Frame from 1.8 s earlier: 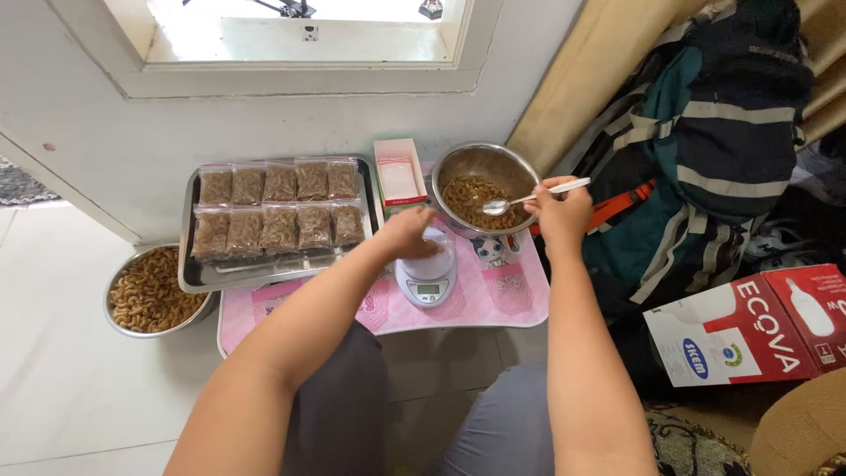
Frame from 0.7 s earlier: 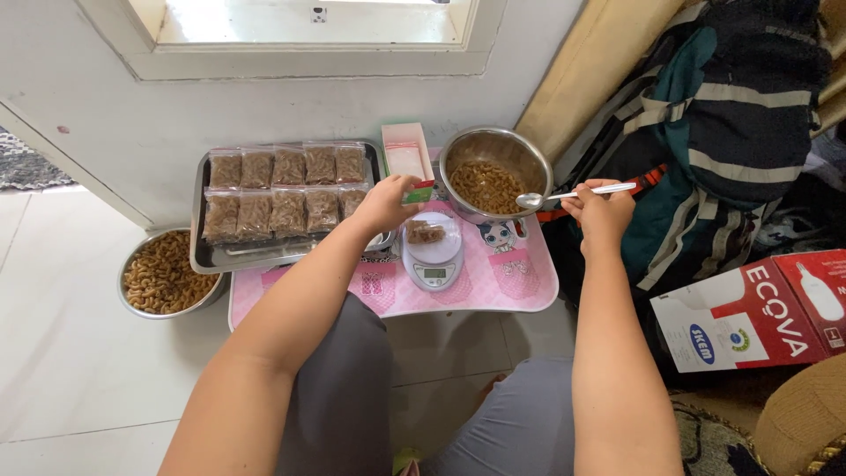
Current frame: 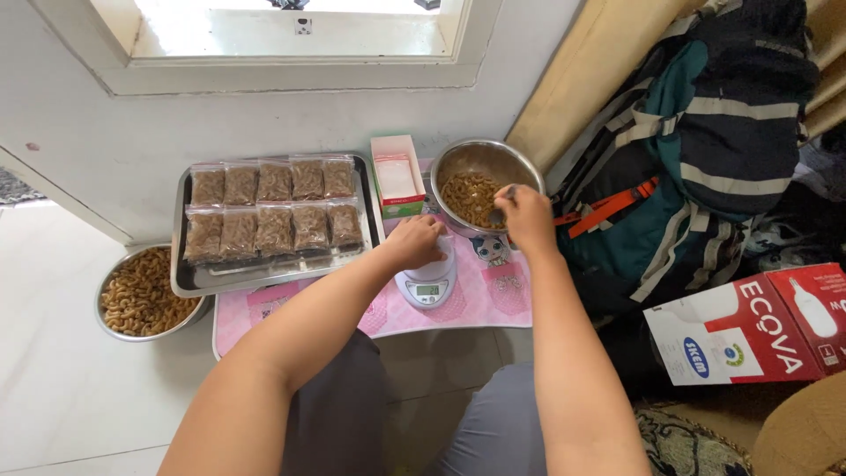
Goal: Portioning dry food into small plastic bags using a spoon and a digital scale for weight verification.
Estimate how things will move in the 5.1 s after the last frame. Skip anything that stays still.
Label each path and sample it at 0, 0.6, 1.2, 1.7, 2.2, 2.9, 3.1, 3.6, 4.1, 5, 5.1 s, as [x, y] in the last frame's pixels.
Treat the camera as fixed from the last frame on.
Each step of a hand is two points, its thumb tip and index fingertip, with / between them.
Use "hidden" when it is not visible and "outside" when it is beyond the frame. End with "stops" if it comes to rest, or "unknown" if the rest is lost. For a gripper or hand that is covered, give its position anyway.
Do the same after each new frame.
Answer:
small clear zip bag: [438, 246] [425, 180] [477, 157] [480, 174] [468, 185] [478, 179] [479, 180] [479, 181] [475, 183] stops
left hand: [444, 258]/[443, 234] [413, 158]/[428, 147] [469, 136]/[466, 135] [482, 162]/[479, 163] [468, 170]/[466, 167] [477, 173]/[474, 174] [478, 173]/[476, 172] [481, 170]/[476, 167] [475, 160]/[472, 167] stops
right hand: [492, 195]/[498, 201] [467, 213]/[461, 209] [466, 169]/[467, 163] [476, 168]/[481, 167] [470, 174]/[474, 170] [481, 173]/[494, 155] [480, 171]/[489, 160] [477, 171]/[486, 165] [472, 170]/[479, 168] [476, 157]/[476, 160] [474, 156]/[475, 161]

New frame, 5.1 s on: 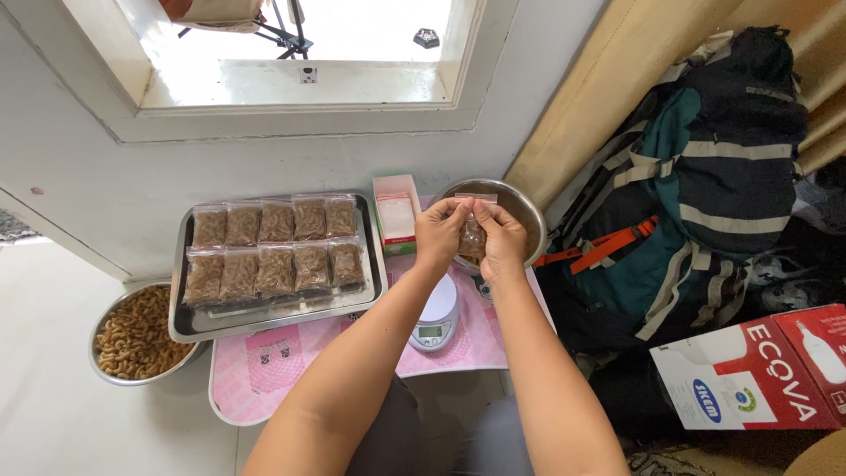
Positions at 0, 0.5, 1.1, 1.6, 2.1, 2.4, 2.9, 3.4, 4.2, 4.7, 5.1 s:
small clear zip bag: [472, 226] [475, 225] [475, 222] [479, 223] [477, 224] [473, 220] [463, 211] [455, 208] [410, 211] [346, 232] [347, 207]
left hand: [474, 198]/[472, 205] [474, 197]/[473, 206] [462, 194]/[469, 206] [465, 193]/[472, 209] [463, 197]/[472, 214] [471, 213]/[470, 214] [467, 215]/[461, 209] [464, 202]/[460, 206] [420, 211]/[415, 204] [356, 237]/[346, 221] [270, 214]/[267, 216]
right hand: [474, 200]/[474, 205] [475, 199]/[476, 206] [480, 195]/[478, 204] [493, 197]/[486, 203] [490, 200]/[484, 201] [485, 199]/[485, 196] [463, 220]/[468, 218] [449, 227]/[455, 218] [413, 211]/[417, 210] [351, 228]/[352, 231] [351, 209]/[353, 205]

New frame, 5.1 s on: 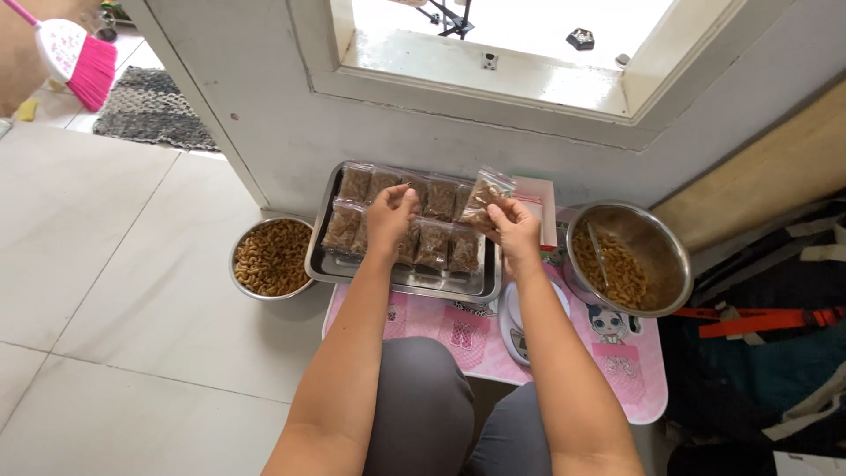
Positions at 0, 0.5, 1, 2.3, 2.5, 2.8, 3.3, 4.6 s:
small clear zip bag: [485, 201] [469, 240] [464, 248] stops
small clear zip bag: hidden hidden hidden hidden [517, 209] [534, 201] [605, 239] [620, 235]
left hand: [413, 189]/[407, 190] [461, 233]/[462, 223] [453, 235]/[455, 220] [449, 211]/[450, 199] [445, 210]/[448, 198] [458, 202]/[461, 190] [587, 226]/[583, 223] [617, 224]/[613, 226]
right hand: [487, 204]/[489, 200] [469, 235]/[479, 229] [471, 252]/[480, 228] [523, 233]/[512, 222] [514, 231]/[505, 228] [537, 206]/[539, 201] [635, 238]/[637, 237] [636, 237]/[624, 237]

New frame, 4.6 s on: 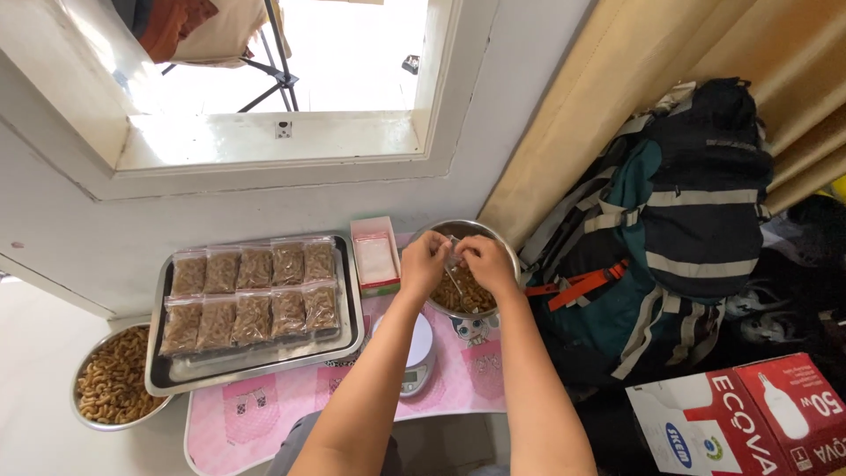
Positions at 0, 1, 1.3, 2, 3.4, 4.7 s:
metal spoon: [453, 280] [453, 280] [453, 280] [493, 239] [502, 241] [502, 238]
small clear zip bag: [452, 251] [437, 257] [427, 246] [425, 239] [442, 262] [439, 261]
left hand: [447, 243]/[446, 244] [452, 267]/[448, 238] [441, 253]/[429, 229] [440, 246]/[427, 224] [454, 274]/[445, 247] [454, 270]/[443, 243]
right hand: [464, 250]/[454, 253] [445, 255]/[447, 252] [457, 234]/[458, 232] [489, 238]/[493, 240] [506, 232]/[516, 230] [510, 229]/[519, 228]

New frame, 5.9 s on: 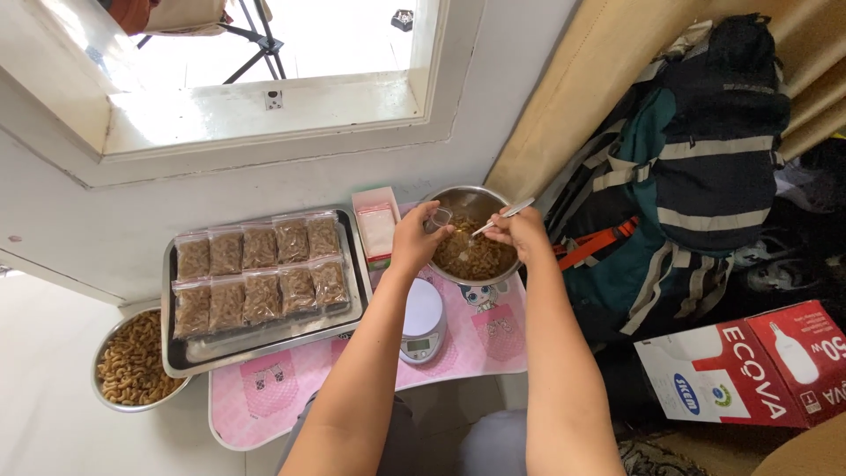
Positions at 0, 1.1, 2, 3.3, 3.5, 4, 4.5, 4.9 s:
metal spoon: [497, 221] [497, 196] [483, 223] [506, 197] [502, 196] [500, 196] [503, 193] [501, 216]
right hand: [492, 215]/[499, 213] [502, 187]/[510, 186] [480, 217]/[484, 217] [508, 186]/[517, 185] [506, 187]/[515, 185] [502, 188]/[510, 186] [508, 184]/[515, 183] [492, 220]/[494, 218]

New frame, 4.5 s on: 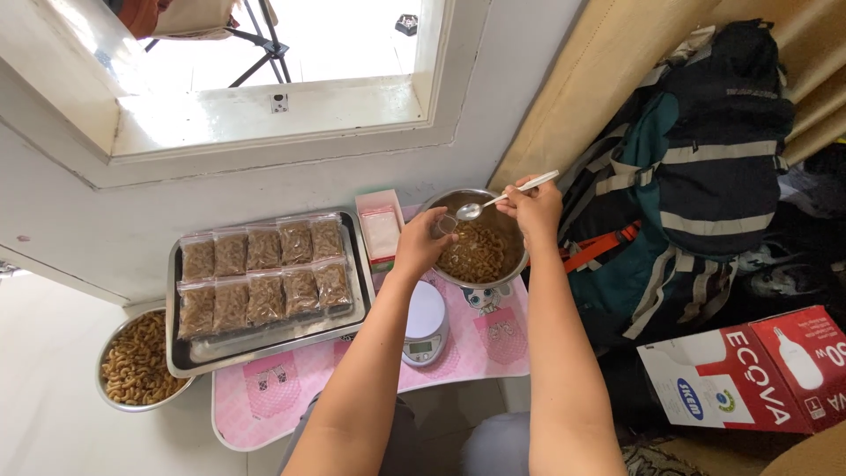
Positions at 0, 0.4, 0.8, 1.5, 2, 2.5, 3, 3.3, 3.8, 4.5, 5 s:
metal spoon: [505, 196] [503, 219] [485, 232] [496, 225] [503, 203] [500, 199] [501, 198] [501, 216] [482, 232] [501, 224] [500, 201]
right hand: [510, 187]/[517, 185] [494, 223]/[496, 221] [473, 240]/[477, 236] [491, 219]/[498, 215] [505, 195]/[514, 193] [504, 190]/[513, 188] [507, 187]/[514, 186] [504, 209]/[510, 207] [469, 236]/[475, 233] [497, 217]/[505, 214] [503, 190]/[513, 188]

